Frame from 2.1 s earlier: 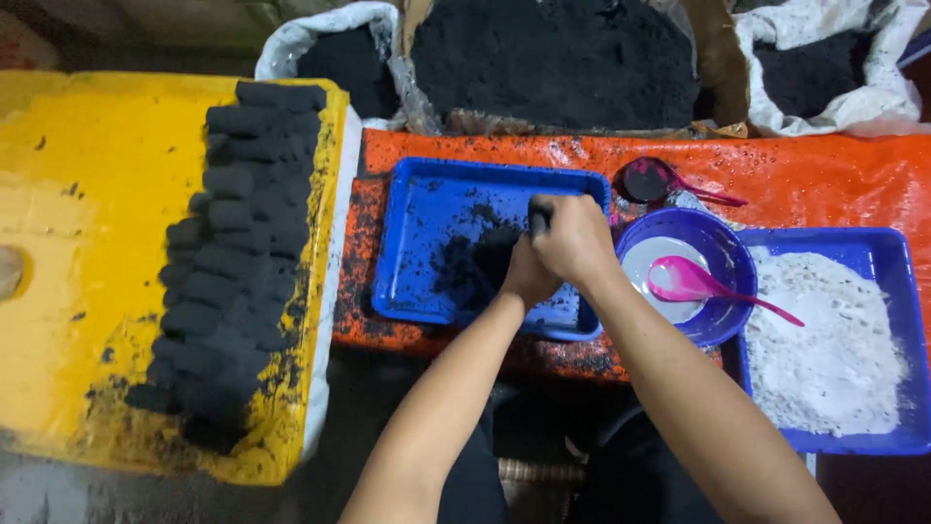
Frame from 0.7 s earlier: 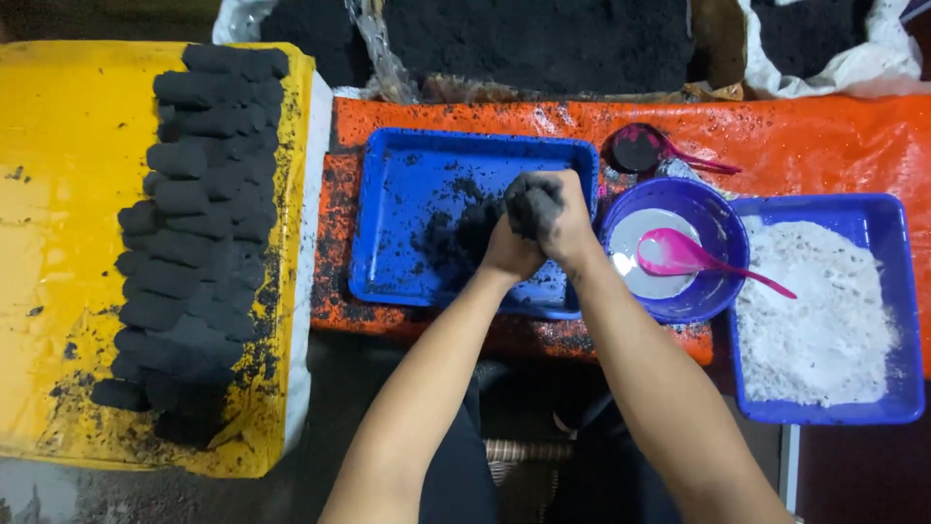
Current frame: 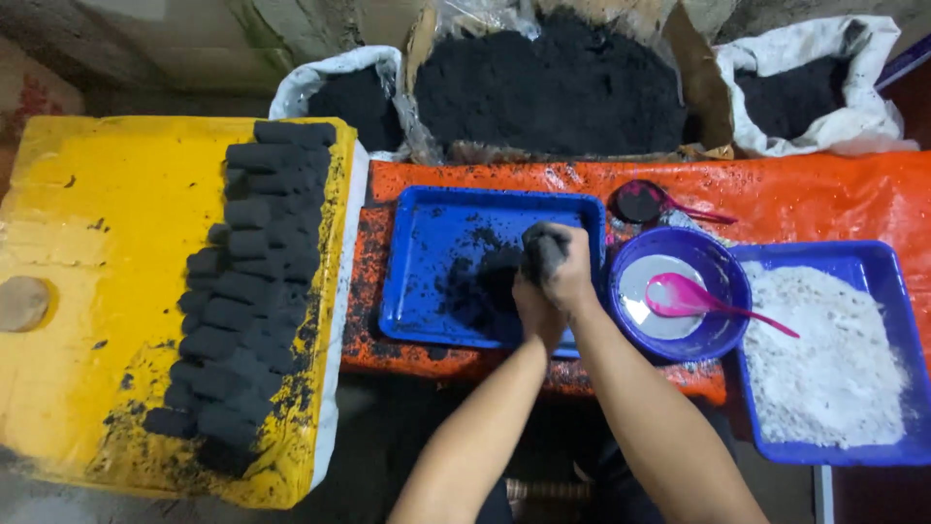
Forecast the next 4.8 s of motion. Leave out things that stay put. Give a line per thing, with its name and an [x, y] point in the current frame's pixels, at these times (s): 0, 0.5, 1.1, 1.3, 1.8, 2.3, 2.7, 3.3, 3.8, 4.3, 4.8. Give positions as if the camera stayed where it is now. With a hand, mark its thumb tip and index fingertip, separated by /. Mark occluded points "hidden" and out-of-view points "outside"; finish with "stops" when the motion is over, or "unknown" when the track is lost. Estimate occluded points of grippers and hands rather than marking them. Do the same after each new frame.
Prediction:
black tamping rod: [540, 256] [549, 257] [547, 258] [550, 253] [551, 252] [554, 256] [565, 264] [563, 252] [566, 253] [569, 262] [553, 260]
right hand: [538, 238]/[525, 253] [545, 233]/[530, 250] [539, 232]/[536, 256] [540, 229]/[535, 251] [538, 239]/[532, 257] [561, 232]/[549, 259] [558, 236]/[545, 245] [553, 223]/[550, 249] [549, 237]/[548, 257] [571, 234]/[557, 251] [553, 233]/[542, 253]

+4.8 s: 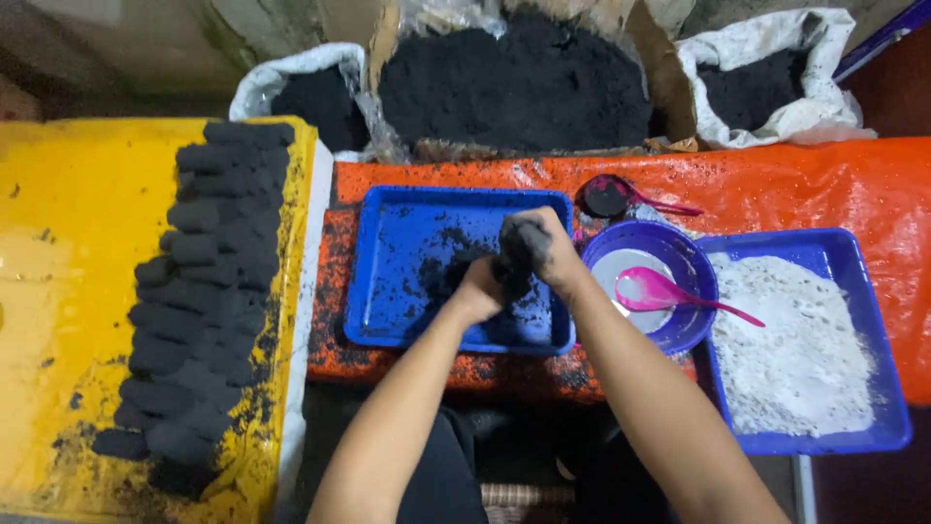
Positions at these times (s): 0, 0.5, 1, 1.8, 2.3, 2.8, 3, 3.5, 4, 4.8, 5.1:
left hand: [521, 278]/[520, 285] [537, 266]/[535, 271] [526, 257]/[524, 257] [533, 301]/[528, 294] [535, 285]/[529, 285] [528, 277]/[528, 267] [532, 280]/[526, 259] [533, 293]/[533, 289] [527, 271]/[525, 277] [534, 290]/[532, 284] [534, 298]/[533, 292]
right hand: [516, 229]/[505, 250] [514, 226]/[512, 247] [506, 229]/[502, 248] [523, 234]/[505, 251] [502, 237]/[497, 257] [499, 238]/[489, 254] [507, 228]/[495, 247] [498, 231]/[502, 258] [530, 223]/[532, 249] [533, 220]/[523, 253] [514, 229]/[514, 254]

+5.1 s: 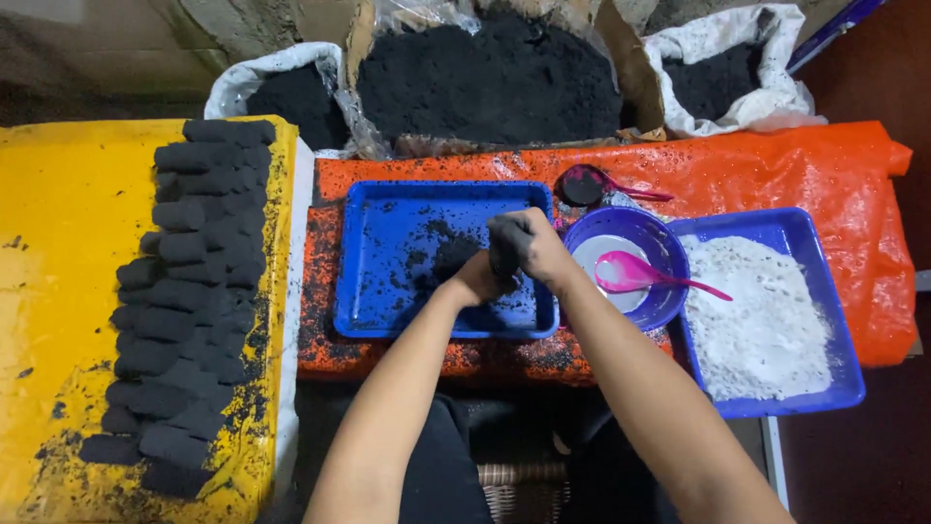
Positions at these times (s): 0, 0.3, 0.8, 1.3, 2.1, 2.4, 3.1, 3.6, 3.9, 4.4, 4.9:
black tamping rod: [503, 249] [506, 253] [498, 237] [497, 249] hidden hidden hidden hidden [508, 266] [560, 188] [504, 278]
metal tube mold: hidden hidden hidden hidden hidden hidden hidden hidden hidden [468, 243] [403, 259]
left hand: [517, 286]/[516, 280] [527, 278]/[518, 274] [517, 256]/[513, 251] [509, 272]/[500, 263] [538, 273]/[528, 265] [548, 269]/[537, 258] [529, 256]/[519, 242] [526, 261]/[519, 246] [526, 280]/[518, 264] [470, 229]/[466, 233] [372, 238]/[404, 246]
right hand: [497, 219]/[498, 242] [498, 223]/[497, 248] [485, 211]/[487, 242] [497, 218]/[487, 240] [496, 233]/[483, 222] [501, 225]/[498, 221] [481, 227]/[480, 224] [488, 225]/[490, 220] [525, 234]/[531, 237] [597, 207]/[594, 212] [499, 310]/[518, 289]

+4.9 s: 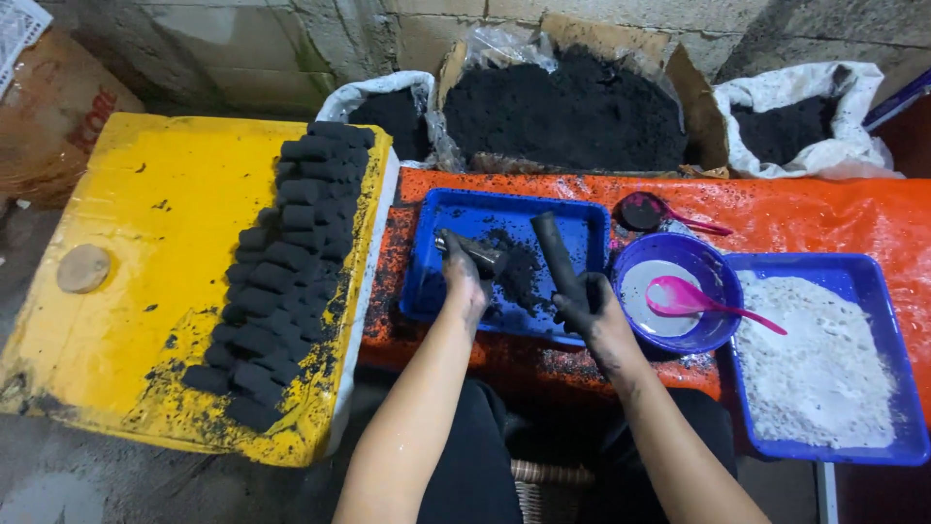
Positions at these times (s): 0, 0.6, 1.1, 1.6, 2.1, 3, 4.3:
black tamping rod: [561, 269] [552, 294] [493, 335] [241, 480] [191, 487] [198, 472] [205, 470]
metal tube mold: [470, 252] [470, 258] [333, 381] [139, 497] [156, 429] [168, 425] [162, 422]
left hand: [447, 229]/[471, 242] [442, 245]/[444, 249] [333, 359]/[338, 363] [123, 479]/[150, 480] [144, 422]/[162, 421] [155, 416]/[171, 421] [180, 407]/[176, 413]
right hand: [555, 294]/[573, 284] [542, 324]/[571, 304] [488, 368]/[515, 350] [264, 518]/[280, 477] outside/[225, 503] [220, 509]/[232, 487] [229, 516]/[232, 481]

